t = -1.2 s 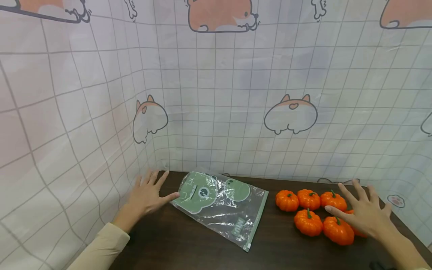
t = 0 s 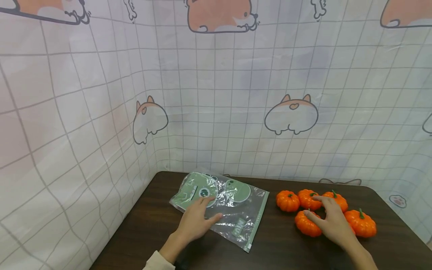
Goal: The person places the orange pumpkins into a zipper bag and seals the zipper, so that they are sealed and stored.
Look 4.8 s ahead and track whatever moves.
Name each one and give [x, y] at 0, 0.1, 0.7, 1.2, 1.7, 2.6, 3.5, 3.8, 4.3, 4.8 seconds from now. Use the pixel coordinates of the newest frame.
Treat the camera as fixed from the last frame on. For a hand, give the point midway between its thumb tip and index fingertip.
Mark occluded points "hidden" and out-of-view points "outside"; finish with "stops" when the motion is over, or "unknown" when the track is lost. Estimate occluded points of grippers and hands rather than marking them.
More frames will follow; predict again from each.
clear zipper bag with green cartoon print: [221, 208] [221, 208] [221, 208] [221, 208] [220, 205] [219, 201] [218, 190] [211, 193] [211, 194] [220, 192]
small orange pumpkin: [308, 224] [308, 224] [307, 223] [305, 223] [301, 223] [295, 223] [280, 211] [280, 210] [272, 209] [264, 209]
left hand: [218, 202] [222, 203] [241, 217] [250, 230] [246, 236] [226, 233] [226, 212] [230, 215] [231, 213] [236, 215]
right hand: [303, 202] [301, 202] [297, 206] [297, 208] [293, 211] [287, 216] [273, 204] [273, 203] [266, 202] [257, 204]

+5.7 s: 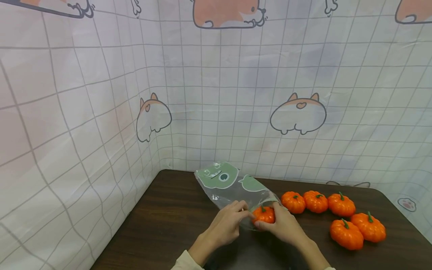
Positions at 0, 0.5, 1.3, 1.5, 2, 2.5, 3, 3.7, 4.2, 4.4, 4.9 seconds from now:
small orange pumpkin: [264, 217] [267, 215] [260, 218] [258, 218] stops
left hand: [243, 216] [241, 209] [237, 204] stops
right hand: [259, 212] [264, 207] [257, 212] [258, 212] [262, 212] [266, 207] [292, 194] [330, 197] [341, 213] [342, 216] [339, 221]

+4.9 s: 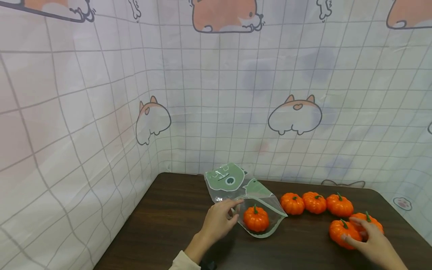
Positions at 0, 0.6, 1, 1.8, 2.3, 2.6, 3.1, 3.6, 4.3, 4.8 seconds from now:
small orange pumpkin: [346, 235] [341, 233] [338, 233] [335, 231] [331, 228] [326, 226] [318, 225] [307, 226] [289, 229] [277, 233]
right hand: [339, 222] [333, 223] [330, 223] [327, 220] [324, 219] [320, 218] [312, 218] [302, 219] [285, 222] [273, 226]

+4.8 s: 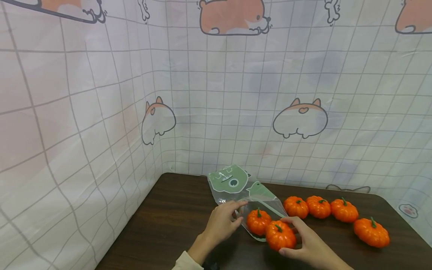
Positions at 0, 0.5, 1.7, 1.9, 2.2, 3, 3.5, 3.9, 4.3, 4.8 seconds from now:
small orange pumpkin: [259, 222] [259, 222] [258, 213] [257, 212] [258, 211] [258, 209] stops
small orange pumpkin: [281, 236] [272, 240] [263, 232] [262, 231] [261, 229] [259, 226] stops
right hand: [277, 229] [269, 233] [260, 226] [259, 225] [258, 224] [257, 220] [256, 219] [256, 219] [263, 221] [280, 215]

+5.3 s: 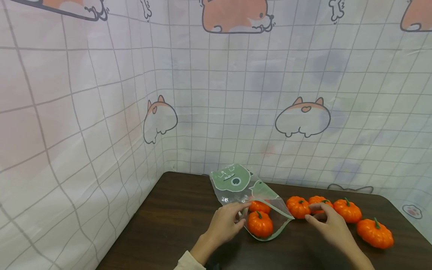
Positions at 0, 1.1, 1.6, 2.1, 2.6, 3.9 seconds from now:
small orange pumpkin: [298, 207] [298, 207] [297, 208] [297, 210] [298, 212] [304, 222]
right hand: [301, 208] [294, 199] [292, 203] [293, 207] [293, 210] [298, 217]

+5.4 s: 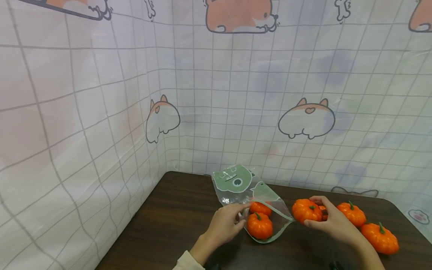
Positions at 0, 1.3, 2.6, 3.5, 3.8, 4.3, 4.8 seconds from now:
small orange pumpkin: [260, 226] [260, 226] [260, 226] [255, 218] [255, 217] [253, 214] [253, 213]
small orange pumpkin: [307, 212] [286, 231] [277, 245] [270, 236] [268, 233] [264, 230] [264, 228]
right hand: [303, 206] [281, 224] [273, 237] [265, 228] [263, 227] [260, 224] [260, 224]

